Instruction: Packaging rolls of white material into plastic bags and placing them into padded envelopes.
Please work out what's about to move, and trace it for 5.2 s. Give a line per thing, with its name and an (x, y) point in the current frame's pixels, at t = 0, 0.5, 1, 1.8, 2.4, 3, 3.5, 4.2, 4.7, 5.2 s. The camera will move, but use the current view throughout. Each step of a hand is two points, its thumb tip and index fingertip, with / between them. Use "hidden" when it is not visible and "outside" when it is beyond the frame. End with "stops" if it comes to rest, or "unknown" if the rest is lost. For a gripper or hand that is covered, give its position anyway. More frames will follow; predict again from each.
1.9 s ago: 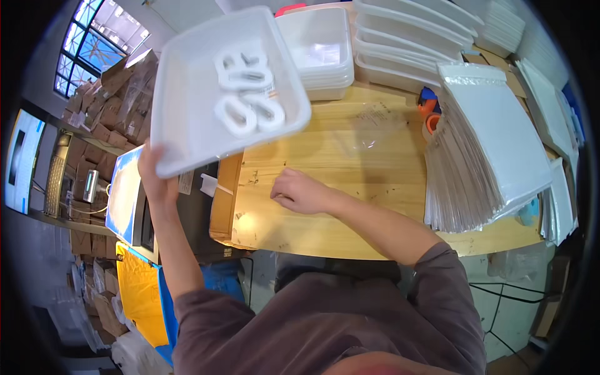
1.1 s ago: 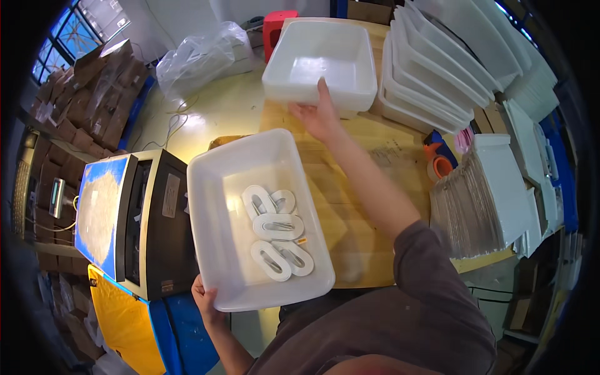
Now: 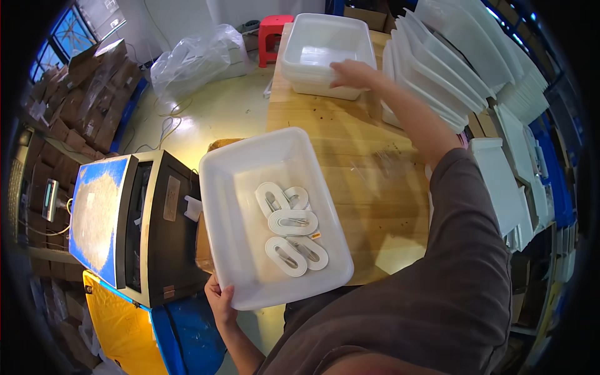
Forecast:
white plastic tray: (275, 218) (277, 215) (276, 216) (305, 142) (264, 131) (407, 120) (571, 190) (528, 66) hidden hidden
white plastic tub: (328, 45) (333, 17) (328, 44) hidden hidden hidden (351, 26) stops
white roll with loose end: (292, 222) (296, 221) (294, 220) (329, 186) (359, 155) stops
white oval roll: (273, 199) (275, 196) (274, 197) (302, 179) (330, 163) stops
white oval roll: (296, 198) (300, 197) (299, 196) (344, 170) (381, 147) stops
white oval roll: (285, 256) (288, 254) (287, 254) (305, 222) (324, 189) stops
white oval roll: (309, 253) (312, 251) (311, 250) (329, 221) (348, 190) stops
left hand: (229, 285)/(227, 279) (231, 283)/(229, 277) (243, 286)/(229, 266) (298, 205)/(321, 172) (265, 216)/(246, 180) (375, 259)/(358, 213) (368, 252)/(374, 232) (367, 259)/(373, 248) (366, 245)/(373, 234) (316, 159)/(308, 140)
right hand: (330, 74)/(337, 65) (335, 11)/(341, 10) (329, 77)/(322, 53) (366, 176)/(368, 161) (370, 179)/(371, 163) (405, 256)/(430, 202) (561, 252)/(563, 225) unknown

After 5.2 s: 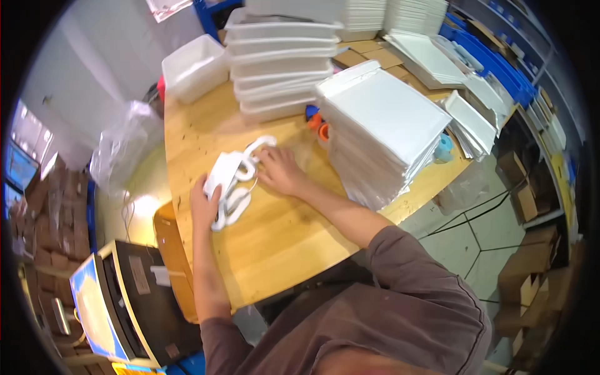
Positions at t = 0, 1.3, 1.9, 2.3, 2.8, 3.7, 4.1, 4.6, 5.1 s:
folded shipping labels: (223, 173) (229, 167) (251, 188) (221, 169) (196, 182) stops
clear plastic bag: hidden hidden hidden (295, 156) (281, 155) (256, 241) (269, 256) stops
orange and blue tape dispenser: (318, 124) (318, 124) (318, 124) (318, 124) (318, 124) (299, 139) (283, 151) stops
left hand: (215, 188)/(203, 176) (221, 186)/(221, 181) (235, 201)/(235, 199) (213, 184)/(210, 179) (201, 187)/(189, 176) (238, 218)/(241, 217) (275, 224)/(278, 225) (276, 225)/(279, 225) (267, 225)/(269, 224)
right hand: (258, 171)/(256, 156) (258, 173)/(256, 171) (266, 161)/(263, 156) (258, 176)/(257, 167) (281, 161)/(284, 157) (278, 155)/(273, 145) (256, 172)/(247, 164) (249, 177)/(240, 169) (260, 190)/(257, 173)

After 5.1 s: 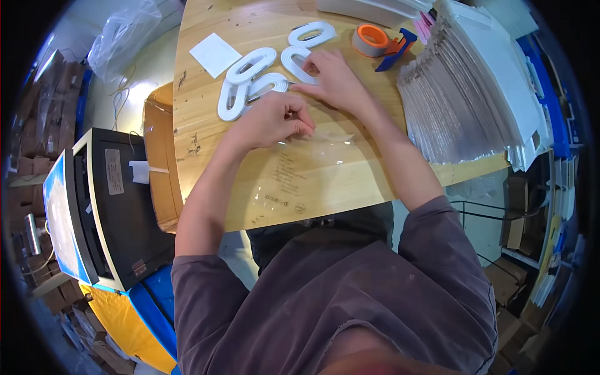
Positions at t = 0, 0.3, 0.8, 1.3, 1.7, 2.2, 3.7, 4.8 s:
white roll with loose end: (300, 65) (312, 79) (353, 37) (327, 59) (309, 73) (334, 55) (320, 82) (311, 79)
clear plastic bag: (295, 171) (302, 168) (320, 133) (322, 148) (324, 138) (315, 134) (327, 158) (302, 141)
left hand: (303, 131)/(306, 131) (302, 129)/(304, 129) (302, 116)/(288, 113) (305, 119)/(291, 112) (304, 104)/(291, 100) (288, 98)/(288, 91) (321, 119)/(312, 108) (312, 94)/(297, 66)
right hand: (301, 86)/(303, 65) (314, 87)/(317, 60) (354, 38)/(343, 33) (339, 56)/(323, 41) (321, 72)/(309, 57) (341, 59)/(334, 56) (325, 58)/(318, 45) (331, 80)/(320, 52)

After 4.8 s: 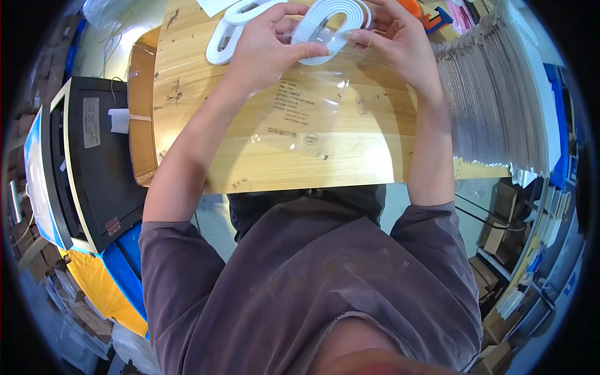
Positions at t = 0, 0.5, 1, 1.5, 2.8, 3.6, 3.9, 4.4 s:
white roll with loose end: (329, 30) (322, 46) (298, 73) (308, 74) (326, 82) outside stops
white oval roll: (251, 8) (251, 8) (251, 8) (251, 8) (262, 3) outside (329, 9) (353, 10)
clear plastic bag: (305, 98) (310, 100) (299, 96) (317, 74) (331, 70) outside stops
left hand: (327, 47)/(314, 13) (324, 39)/(315, 15) (306, 13)/(311, 4) (314, 20)/(318, 20) (276, 5)/outside outside outside outside
right hand: (351, 36)/(344, 4) (345, 29)/(339, 5) (325, 50)/(325, 41) (343, 30)/(340, 29) (364, 35)/(355, 47) (322, 23)/(315, 27) (340, 12)/outside (351, 10)/(357, 3)

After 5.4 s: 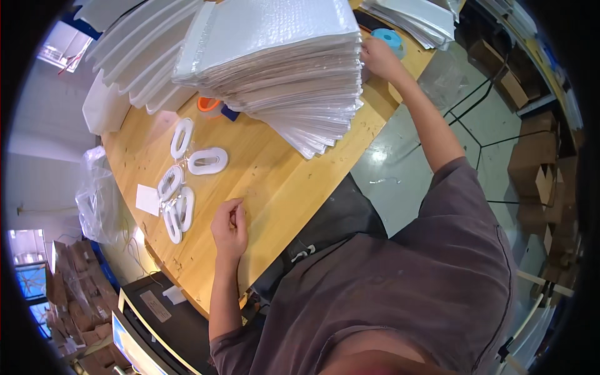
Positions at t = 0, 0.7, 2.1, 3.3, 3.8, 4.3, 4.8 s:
clear plastic bag: hidden hidden (313, 29) outside (268, 301) (202, 270) (211, 236)
spare clear plastic bags: hidden hidden hidden hidden (203, 291) (160, 148) (156, 177)
stack of white padded envelopes: (281, 66) (276, 78) (274, 71) stops
left hand: (239, 210)/(240, 202) (237, 109)/(232, 101) (203, 211)/(187, 196) (227, 225)/(214, 213) (256, 293)/(240, 330) (167, 263)/(164, 256) (190, 200)/(190, 203)
right hand: (353, 48)/(359, 51) (350, 21)/(328, 33) (316, 44)/(337, 44) outside (239, 257)/(207, 231) (176, 143)/(185, 123) (224, 164)/(220, 143)

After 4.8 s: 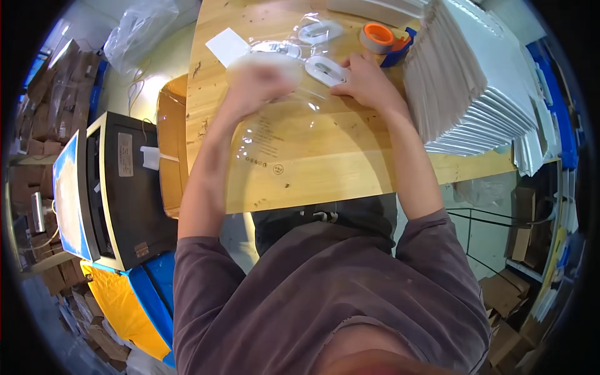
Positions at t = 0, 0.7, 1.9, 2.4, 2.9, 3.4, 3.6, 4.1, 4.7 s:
white oval roll: (327, 72) (340, 49) (315, 64) (298, 101) (292, 114) (294, 121) (296, 129) (291, 115) (324, 24)
clear plastic bag: (274, 131) (285, 126) (298, 137) (287, 133) (292, 125) (290, 130) (295, 135) (293, 119) (330, 30)
left hand: (289, 83)/(285, 86) (289, 88)/(281, 88) (302, 90)/(291, 70) (295, 77)/(288, 64) (285, 70)/(282, 67) (291, 77)/(290, 79) (296, 86)/(295, 87) (283, 86)/(286, 90) (269, 77)/(263, 64)
right hand: (335, 87)/(345, 69) (357, 37)/(350, 31) (328, 51)/(329, 39) (302, 71)/(298, 61) (310, 72)/(306, 74) (305, 81)/(306, 85) (304, 83)/(303, 87) (313, 64)/(308, 72) (311, 72)/(313, 61)

